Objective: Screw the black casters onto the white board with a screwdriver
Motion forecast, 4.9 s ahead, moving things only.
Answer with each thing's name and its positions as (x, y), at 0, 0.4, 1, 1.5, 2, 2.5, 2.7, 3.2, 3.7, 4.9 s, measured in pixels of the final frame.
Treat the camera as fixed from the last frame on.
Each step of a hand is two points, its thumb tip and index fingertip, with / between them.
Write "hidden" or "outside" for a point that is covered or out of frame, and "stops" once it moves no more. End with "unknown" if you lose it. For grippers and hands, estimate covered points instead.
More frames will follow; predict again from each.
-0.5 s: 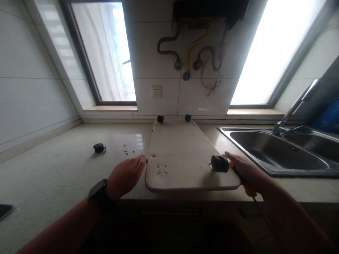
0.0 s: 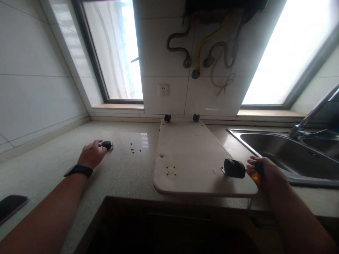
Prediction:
black caster: (106, 145) (107, 146) (125, 138) (164, 155) (171, 163) stops
left hand: (106, 147)/(103, 141) (110, 149)/(105, 142) (127, 141)/(126, 133) (165, 164)/(169, 144) (172, 174)/(175, 155) (173, 173)/(177, 154) (173, 173)/(176, 153) (170, 176)/(174, 155) (170, 170)/(175, 153) (169, 171)/(175, 153)
right hand: (250, 154)/(244, 153) (246, 155)/(243, 155) (244, 155)/(242, 157) (242, 154)/(240, 155) (242, 156)/(242, 158) (241, 155)/(240, 157) (241, 154)/(239, 156) (241, 155)/(239, 157) (241, 155)/(239, 156) (241, 158)/(242, 160)

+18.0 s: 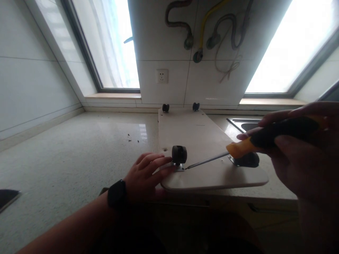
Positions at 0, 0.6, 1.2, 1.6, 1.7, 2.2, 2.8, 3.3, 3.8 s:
orange and black screwdriver: (233, 150) (222, 146) (201, 133) (195, 131) (196, 132) (197, 136) (197, 134) (198, 136) (196, 137)
left hand: (170, 188)/(174, 168) (166, 178)/(175, 169) (163, 176)/(175, 168) (163, 175)/(175, 167) (163, 176)/(176, 167) (169, 177)/(176, 170) (170, 173)/(176, 168) (172, 174)/(174, 166) (168, 172)/(176, 170)
right hand: (265, 135)/(292, 110) (249, 131)/(260, 109) (206, 106)/(201, 91) (195, 109)/(189, 92) (191, 111)/(197, 99) (198, 111)/(194, 91) (196, 108)/(199, 94) (196, 110)/(197, 90) (205, 120)/(191, 80)

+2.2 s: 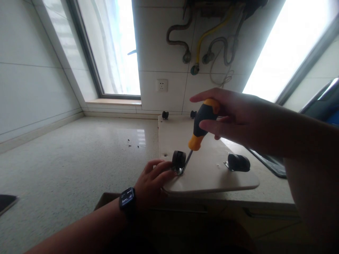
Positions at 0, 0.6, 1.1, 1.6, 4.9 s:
right hand: (196, 122)/(192, 104) (195, 119)/(197, 107) (194, 121)/(195, 103) (202, 129)/(190, 97) unknown

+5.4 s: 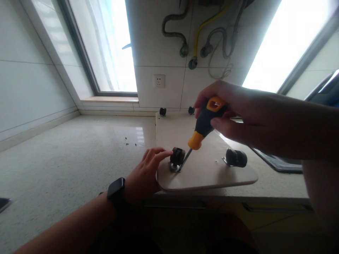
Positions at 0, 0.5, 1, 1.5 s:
left hand: (169, 179)/(171, 153) (166, 171)/(172, 139) (169, 166)/(172, 143) (171, 168)/(175, 159)

